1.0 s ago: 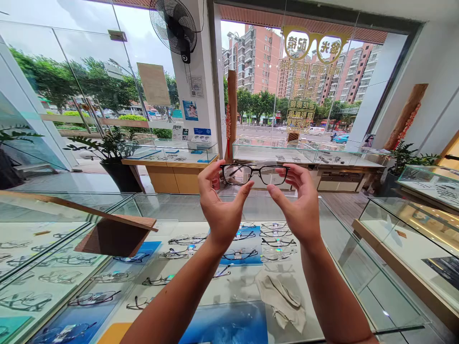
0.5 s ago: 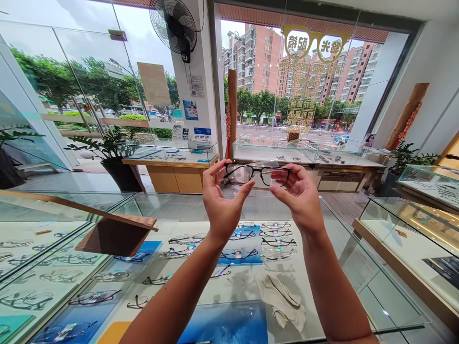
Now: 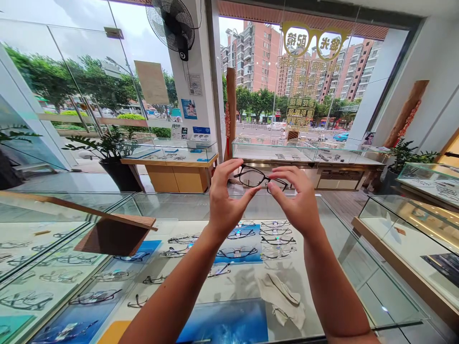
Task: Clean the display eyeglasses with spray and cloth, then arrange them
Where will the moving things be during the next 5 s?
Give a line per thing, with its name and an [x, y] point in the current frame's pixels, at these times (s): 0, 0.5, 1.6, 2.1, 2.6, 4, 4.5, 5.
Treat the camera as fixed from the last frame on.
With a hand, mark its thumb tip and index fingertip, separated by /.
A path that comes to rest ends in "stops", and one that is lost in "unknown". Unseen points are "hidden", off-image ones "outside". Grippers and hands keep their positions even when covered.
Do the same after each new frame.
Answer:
black full-rim eyeglasses: [263, 179] [268, 186] [259, 183] [227, 211] [190, 261] [195, 260] [179, 262] [179, 262]
thin half-rim eyeglasses: hidden hidden hidden hidden hidden hidden [204, 241] [202, 227]
left hand: [260, 187]/[244, 162] [264, 193]/[250, 165] [263, 186]/[261, 190] [231, 205]/[228, 206] [181, 258]/[184, 256] [190, 249]/[193, 246] [189, 248]/[191, 245] [189, 234]/[187, 236]
right hand: [271, 184]/[268, 179] [272, 187]/[269, 187] [264, 187]/[261, 186] [249, 218]/[257, 228] [298, 266]/[318, 285] [304, 268]/[323, 287] [304, 266]/[320, 285] [308, 271]/[315, 271]

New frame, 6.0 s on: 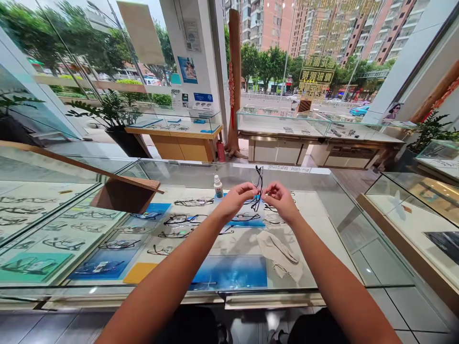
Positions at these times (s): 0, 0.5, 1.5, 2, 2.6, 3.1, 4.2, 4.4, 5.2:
left hand: [258, 193]/[255, 195] [259, 197]/[257, 200] [256, 196]/[255, 201] [258, 196]/[259, 199] [256, 194]/[253, 197] [252, 190]/[249, 195] [256, 193]/[256, 196] [250, 186]/[248, 188] [258, 196]/[257, 197]
right hand: [262, 197]/[269, 193] [261, 198]/[269, 195] [260, 199]/[269, 198] [259, 201]/[269, 198] [262, 198]/[272, 196] [289, 185]/[286, 189] [262, 199]/[259, 192] [265, 195]/[266, 192] [256, 202]/[253, 195]

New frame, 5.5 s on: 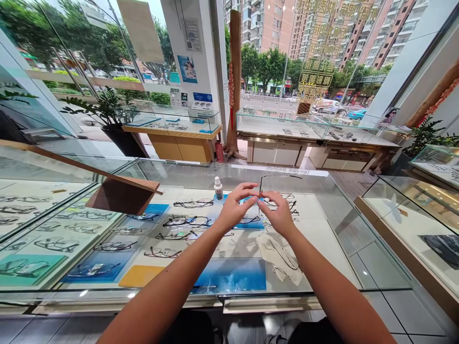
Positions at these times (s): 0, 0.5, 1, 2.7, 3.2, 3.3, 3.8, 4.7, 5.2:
thin half-rim eyeglasses: [260, 193] [271, 191] [274, 189] [272, 195] [274, 193] [274, 192] [274, 192] [283, 189] [286, 188]
small white spray bottle: [218, 188] [217, 186] [224, 176] [251, 199] [216, 177] [218, 183] [219, 187] stops
left hand: [258, 198]/[261, 198] [223, 185]/[210, 172] [233, 178]/[232, 173] [256, 197]/[253, 205] [221, 182]/[220, 180] [221, 186]/[220, 184] [222, 190]/[220, 187] [288, 271]/[290, 263] [286, 250]/[283, 246]
right hand: [258, 202]/[256, 197] [266, 196]/[263, 197] [270, 193]/[268, 196] [270, 192]/[266, 198] [273, 190]/[269, 196] [273, 191]/[269, 195] [273, 191]/[269, 194] [283, 185]/[279, 189] [286, 183]/[283, 186]

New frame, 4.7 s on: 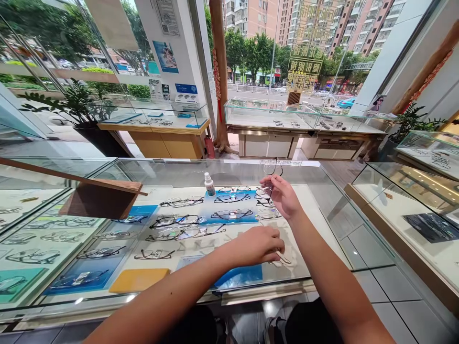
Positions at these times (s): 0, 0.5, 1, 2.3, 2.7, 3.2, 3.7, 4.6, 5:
thin half-rim eyeglasses: [273, 182] [276, 181] [273, 181] [257, 184] [257, 184] [256, 185] [257, 187] stops
beige cleaning cloth: [280, 252] [267, 242] [251, 193] [250, 209] [249, 209] [250, 206] [252, 210] [249, 211] [247, 204]
left hand: [281, 261]/[282, 254] [276, 242]/[274, 239] [249, 189]/[245, 191] [258, 195]/[259, 201] [256, 193]/[255, 203] [259, 196]/[256, 202] [262, 200]/[259, 206] [259, 201]/[259, 210] [246, 185]/[252, 202]
right hand: [272, 178]/[268, 182] [275, 176]/[272, 179] [272, 178]/[269, 181] [257, 189]/[254, 191] [256, 191]/[253, 193] [256, 190]/[259, 191] [258, 189]/[260, 191] stops

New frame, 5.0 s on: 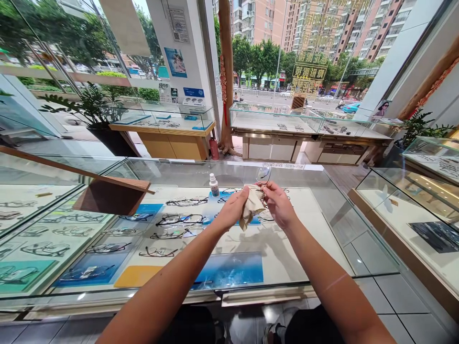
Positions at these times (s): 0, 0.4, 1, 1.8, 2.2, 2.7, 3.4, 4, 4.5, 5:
thin half-rim eyeglasses: [263, 188] [261, 192] [254, 199] [252, 192] [257, 195] [279, 178] [278, 179] [277, 179] [275, 184] [261, 203]
beige cleaning cloth: [251, 204] [242, 194] [243, 197] [244, 197] [236, 193] [245, 190] [249, 193] [251, 193] [248, 192] [244, 192]
left hand: [250, 186]/[255, 203] [239, 179]/[247, 184] [249, 193]/[254, 189] [250, 189]/[252, 195] [231, 176]/[244, 182] [248, 189]/[247, 182] [253, 192]/[251, 187] [254, 192]/[252, 188] [248, 184]/[249, 178] [247, 184]/[239, 186]
right hand: [263, 188]/[262, 191] [259, 193]/[261, 197] [252, 204]/[253, 207] [251, 201]/[243, 202] [256, 196]/[257, 201] [281, 179]/[279, 182] [280, 179]/[277, 181] [279, 179]/[277, 182] [273, 185]/[272, 190] [253, 202]/[253, 208]

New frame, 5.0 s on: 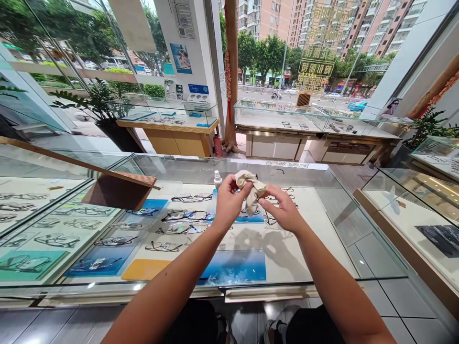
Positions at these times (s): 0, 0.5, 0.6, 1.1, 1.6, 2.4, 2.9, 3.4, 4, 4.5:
thin half-rim eyeglasses: [267, 202] [293, 180] [291, 180] [283, 179] [269, 190] [255, 179] [256, 180] [255, 178] [258, 180] [262, 187]
beige cleaning cloth: [250, 189] [271, 245] [276, 252] [278, 258] stops
left hand: [252, 182]/[245, 184] [283, 241]/[275, 230] [287, 254]/[279, 239] [267, 203]/[254, 209] [265, 198]/[255, 175] [249, 181]/[229, 170] [252, 183]/[231, 171] [252, 184]/[229, 171] [254, 186]/[234, 171] [259, 191]/[248, 171]
right hand: [259, 200]/[259, 206] [293, 178]/[291, 181] [292, 179]/[289, 182] [287, 183]/[284, 185] [273, 191]/[271, 198] [270, 190]/[284, 176] [269, 188]/[283, 175] [284, 181]/[282, 177] [286, 179]/[275, 180] [276, 184]/[272, 183]

